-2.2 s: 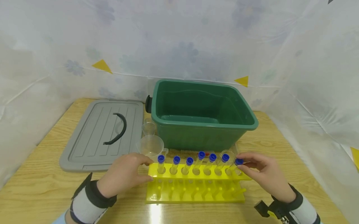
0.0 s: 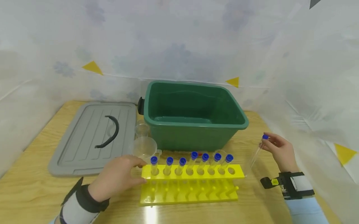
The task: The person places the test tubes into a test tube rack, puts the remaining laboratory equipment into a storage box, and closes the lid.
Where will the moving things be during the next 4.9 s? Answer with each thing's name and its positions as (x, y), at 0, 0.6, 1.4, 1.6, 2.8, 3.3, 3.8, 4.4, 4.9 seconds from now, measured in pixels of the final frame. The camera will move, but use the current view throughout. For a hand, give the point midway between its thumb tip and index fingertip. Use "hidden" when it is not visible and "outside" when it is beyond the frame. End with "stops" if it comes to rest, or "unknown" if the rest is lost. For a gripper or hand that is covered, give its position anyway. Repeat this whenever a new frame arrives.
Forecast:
blue-capped test tube: (259, 150) (260, 155) (264, 156) (266, 156) (262, 154) (252, 154) (247, 156) (243, 160) (238, 163)
right hand: (264, 137) (271, 142) (278, 141) (280, 140) (277, 141) (266, 141) (260, 143) (253, 148) (246, 154)

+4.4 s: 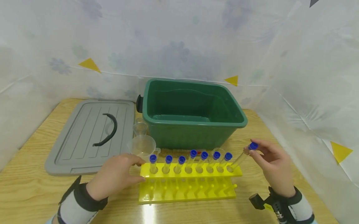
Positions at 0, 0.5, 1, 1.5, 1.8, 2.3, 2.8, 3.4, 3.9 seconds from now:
blue-capped test tube: (241, 158) (237, 162) (235, 163) (234, 163) (234, 163) (235, 163) (234, 164) (236, 164) hidden
right hand: (252, 146) (245, 152) (242, 154) (241, 155) (241, 155) (241, 155) (240, 156) (259, 165) unknown

